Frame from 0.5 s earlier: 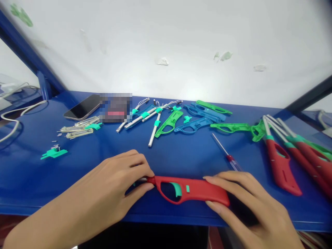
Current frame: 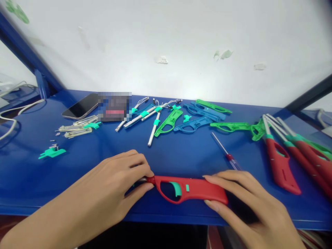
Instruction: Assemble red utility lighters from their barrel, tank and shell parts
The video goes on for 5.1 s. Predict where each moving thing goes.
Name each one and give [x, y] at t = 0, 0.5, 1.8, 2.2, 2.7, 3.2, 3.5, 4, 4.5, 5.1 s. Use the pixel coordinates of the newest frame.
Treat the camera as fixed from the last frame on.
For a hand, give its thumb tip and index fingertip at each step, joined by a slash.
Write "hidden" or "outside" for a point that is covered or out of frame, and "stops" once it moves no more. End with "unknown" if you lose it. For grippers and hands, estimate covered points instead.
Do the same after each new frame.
red utility lighter: [172, 189] [173, 189] [173, 184] [174, 180] [175, 177] [174, 178] [174, 178] [175, 176] [175, 179] [178, 182]
right hand: [211, 198]/[208, 179] [213, 197]/[209, 179] [212, 191]/[205, 175] [212, 188]/[207, 165] [218, 189]/[205, 172] [217, 187]/[205, 173] [216, 186]/[205, 172] [213, 187]/[203, 170] [213, 187]/[204, 173] [209, 196]/[203, 179]

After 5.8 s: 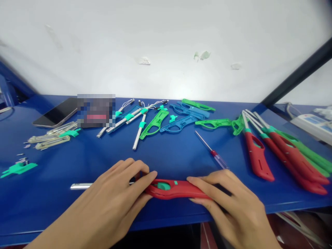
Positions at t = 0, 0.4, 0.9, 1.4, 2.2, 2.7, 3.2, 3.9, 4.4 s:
red utility lighter: [160, 187] [160, 187] [164, 185] [164, 187] [166, 190] [161, 188] [163, 181] [165, 186] [155, 179]
left hand: [143, 187]/[160, 180] [139, 183]/[159, 178] [143, 179]/[163, 172] [137, 192]/[168, 181] [152, 187]/[169, 184] [135, 191]/[151, 186] [99, 157]/[122, 126] [154, 182]/[166, 177] [131, 177]/[152, 170]
right hand: [199, 194]/[189, 181] [196, 192]/[185, 178] [191, 197]/[186, 179] [196, 191]/[190, 181] [188, 197]/[182, 183] [187, 197]/[182, 186] [190, 190]/[188, 183] [189, 202]/[187, 180] [195, 192]/[193, 177]

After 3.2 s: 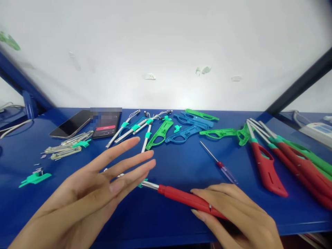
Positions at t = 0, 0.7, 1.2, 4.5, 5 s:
red utility lighter: [171, 194] [173, 200] [164, 191] hidden [160, 194]
screwdriver with purple and red handle: [218, 163] [218, 163] [218, 163] [218, 163] [262, 171]
left hand: [112, 169]/[133, 139] [163, 195]/[174, 190] [140, 189]/[161, 182] unknown
right hand: [199, 205]/[196, 196] [198, 217]/[195, 193] [204, 206]/[202, 190] [238, 182]/[232, 172] [299, 173]/[292, 169]

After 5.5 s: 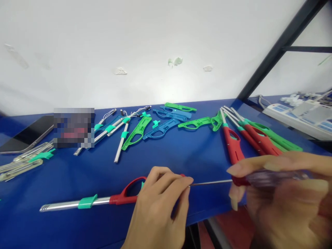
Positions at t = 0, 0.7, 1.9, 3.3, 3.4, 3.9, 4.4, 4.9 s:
red utility lighter: [131, 194] [132, 194] [132, 194] [134, 192] [134, 192] [135, 191] stops
screwdriver with purple and red handle: [239, 181] [239, 178] hidden [227, 177] [229, 176] [228, 177] [230, 176] [231, 178]
left hand: [183, 185]/[196, 184] [183, 185]/[195, 187] [183, 185]/[195, 186] [182, 184]/[195, 179] [181, 184]/[194, 179] [181, 183]/[194, 177] [180, 182]/[194, 176] [182, 187]/[198, 180]
right hand: [287, 177]/[270, 167] [290, 170]/[268, 163] unknown

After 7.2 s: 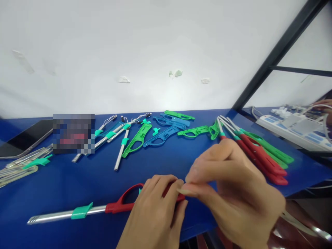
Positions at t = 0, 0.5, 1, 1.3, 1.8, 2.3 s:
screwdriver with purple and red handle: [198, 181] [191, 174] [193, 182] [191, 180] [194, 179] [194, 179]
left hand: [175, 195]/[186, 191] [175, 196]/[186, 185] [174, 196]/[185, 186] [175, 195]/[184, 186] stops
right hand: [187, 174]/[189, 178] [198, 167]/[185, 156] [208, 176]/[198, 167] [206, 178]/[188, 166] [209, 171]/[194, 162] [204, 173]/[194, 165]

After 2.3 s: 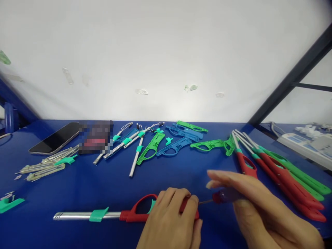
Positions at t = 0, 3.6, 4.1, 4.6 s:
screwdriver with purple and red handle: [217, 198] hidden [214, 220] [251, 192]
left hand: [185, 214]/[198, 202] [191, 211]/[198, 193] [193, 215]/[202, 194] [191, 215]/[199, 195]

